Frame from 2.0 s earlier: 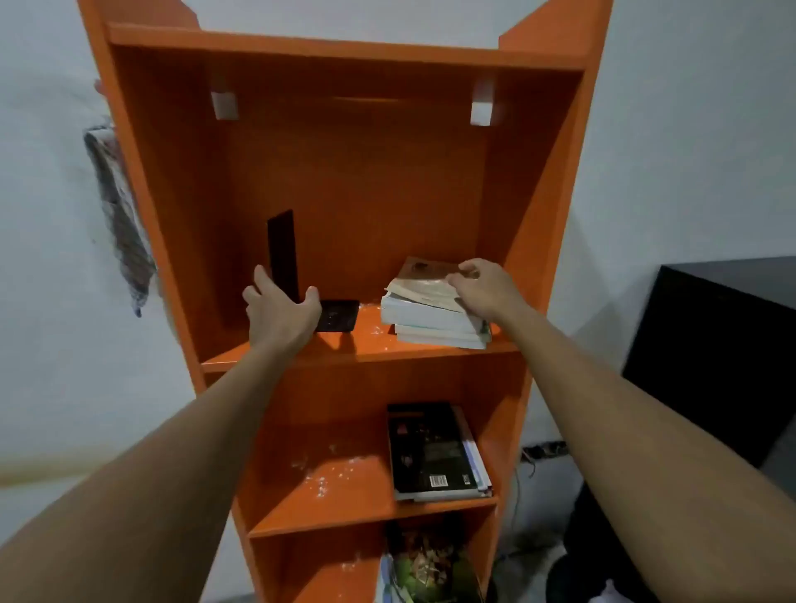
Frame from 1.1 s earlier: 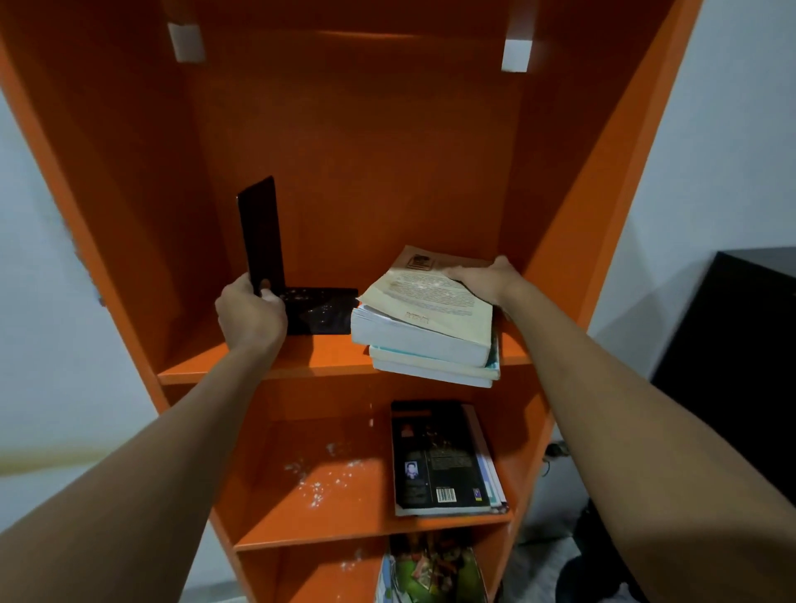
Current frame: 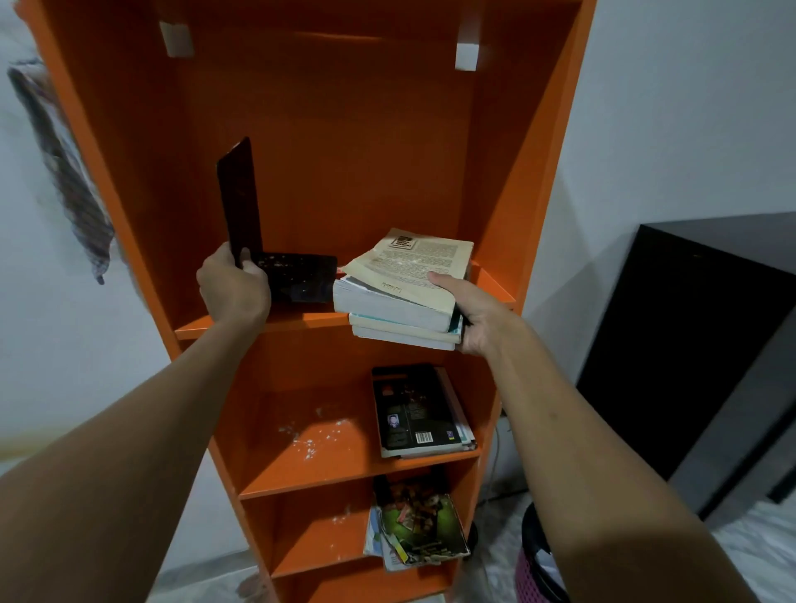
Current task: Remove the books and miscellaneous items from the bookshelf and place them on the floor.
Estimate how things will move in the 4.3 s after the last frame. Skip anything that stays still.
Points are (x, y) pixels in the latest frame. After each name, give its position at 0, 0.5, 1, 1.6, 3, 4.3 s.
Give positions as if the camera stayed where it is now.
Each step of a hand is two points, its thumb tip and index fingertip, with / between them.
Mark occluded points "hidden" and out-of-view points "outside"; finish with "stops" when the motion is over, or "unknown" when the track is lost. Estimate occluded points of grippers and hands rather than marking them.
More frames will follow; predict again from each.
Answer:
black metal bookend: (261, 246) (237, 265) (259, 457) outside outside outside
stack of books with cream cover: (405, 286) (406, 324) (454, 491) outside outside outside
stack of worn green Misteri magazines: (417, 520) (417, 520) (417, 520) (417, 520) (417, 520) (400, 552)
left hand: (240, 249)/(248, 250) (215, 273)/(232, 281) (230, 469)/(246, 491) outside outside (397, 575)/(400, 570)
right hand: (421, 280)/(418, 288) (433, 334)/(415, 328) (483, 509)/(463, 487) outside outside outside/(405, 592)

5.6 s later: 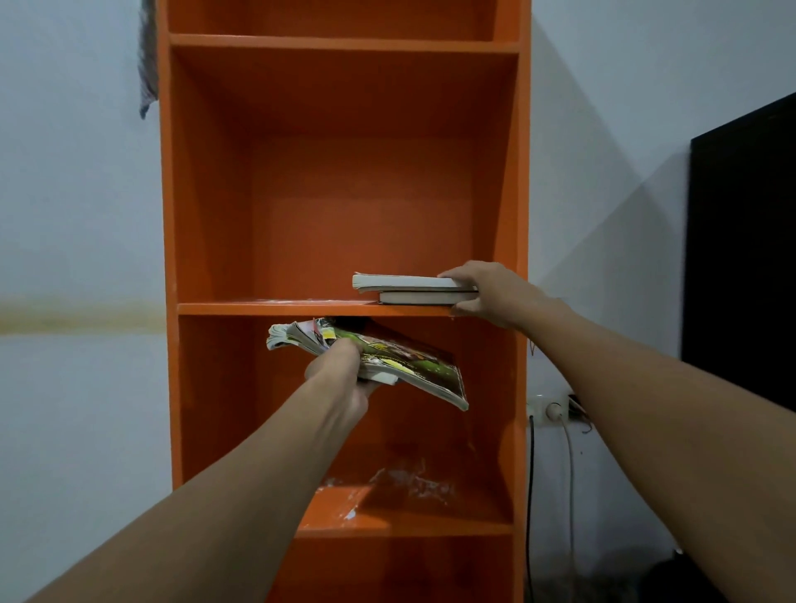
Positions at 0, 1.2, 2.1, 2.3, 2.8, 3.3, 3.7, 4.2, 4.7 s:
stack of books with black cover: (417, 288) (401, 287) (440, 498) outside outside outside hidden hidden hidden
stack of worn green Misteri magazines: (371, 357) (341, 364) (224, 520) outside outside outside outside outside outside
left hand: (368, 354)/(362, 354) (338, 361)/(333, 362) (244, 497)/(257, 490) (222, 567)/(236, 552) outside outside outside outside outside
right hand: (452, 308)/(438, 272) (425, 295)/(439, 300) (487, 566)/(458, 536) outside outside outside outside outside outside

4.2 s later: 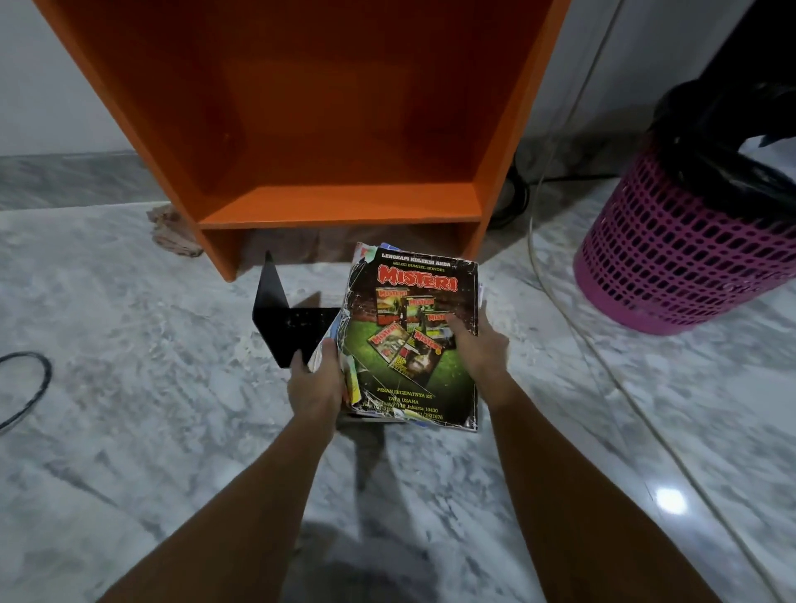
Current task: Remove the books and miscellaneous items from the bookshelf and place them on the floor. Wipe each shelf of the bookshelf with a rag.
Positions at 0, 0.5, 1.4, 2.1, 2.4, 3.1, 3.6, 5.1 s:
left hand: (330, 339)/(306, 350) (352, 337)/(332, 361) unknown

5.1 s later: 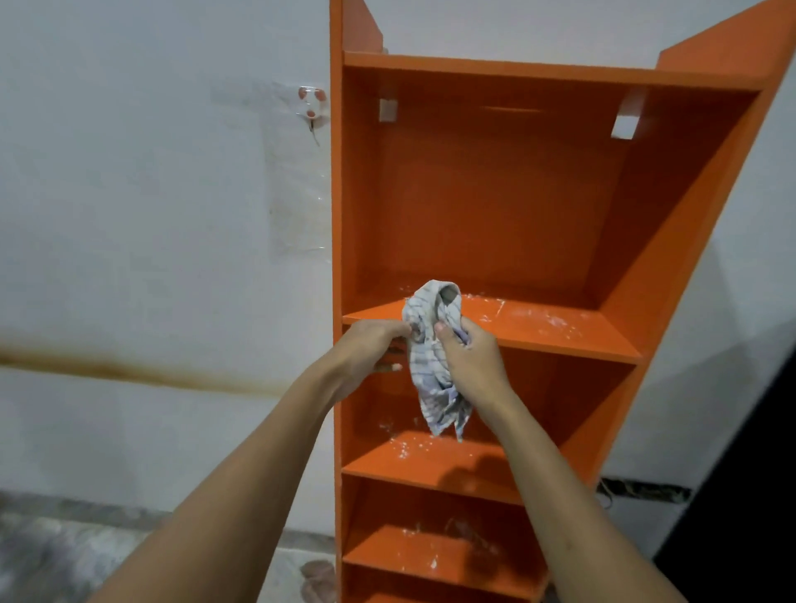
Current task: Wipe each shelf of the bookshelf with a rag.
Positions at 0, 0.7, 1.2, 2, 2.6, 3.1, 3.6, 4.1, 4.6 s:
striped grey-white rag: (435, 354) (426, 265) (384, 277) (377, 301) (363, 273) (373, 311) (419, 279) (393, 351) (475, 262)
left hand: (410, 325)/(422, 335) (343, 279)/(330, 274) (343, 279)/(330, 275) (346, 282)/(335, 282) (338, 280)/(327, 279) (347, 286)/(328, 290) (387, 318)/(375, 333) (386, 314)/(381, 334) (403, 321)/(394, 331)
right hand: (440, 322)/(428, 327) (442, 250)/(436, 249) (410, 271)/(401, 272) (421, 271)/(401, 258) (392, 272)/(383, 274) (425, 279)/(402, 267) (458, 278)/(446, 279) (465, 337)/(435, 323) (493, 242)/(496, 249)

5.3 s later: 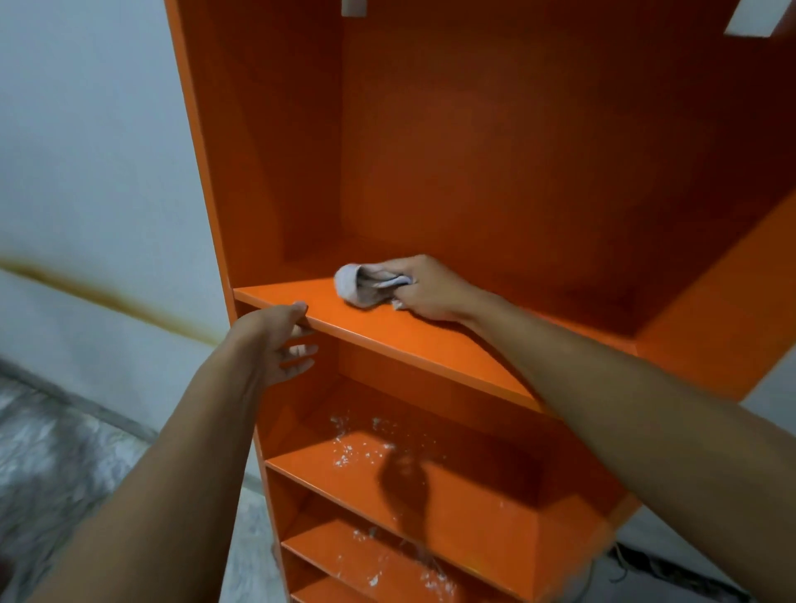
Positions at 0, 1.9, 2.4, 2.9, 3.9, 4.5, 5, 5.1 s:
striped grey-white rag: (369, 285) hidden (524, 355) (529, 355) (458, 358) (308, 323) (211, 374) (255, 372)

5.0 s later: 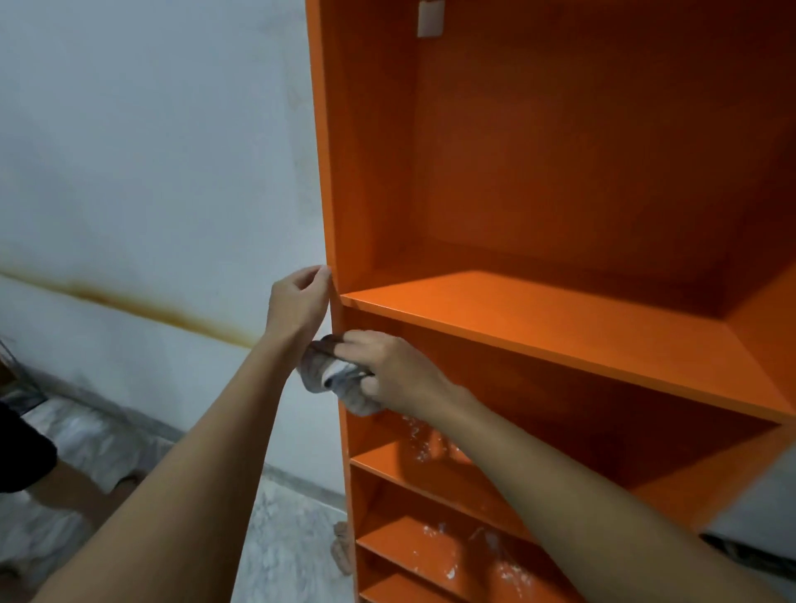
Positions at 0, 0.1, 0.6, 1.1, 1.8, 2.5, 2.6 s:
striped grey-white rag: (337, 373) (388, 367) (654, 270) (501, 245) (407, 237) (348, 345) (362, 308)
left hand: (327, 262)/(343, 269) (338, 264)/(332, 264) (341, 254)/(338, 251) (340, 258)/(329, 249) (341, 254)/(333, 247) (342, 251)/(346, 278) (342, 252)/(345, 277)
right hand: (366, 370)/(334, 350) (407, 348)/(373, 314) (657, 270)/(652, 298) (507, 249)/(510, 249) (417, 250)/(414, 241) (372, 334)/(329, 306) (384, 315)/(358, 277)

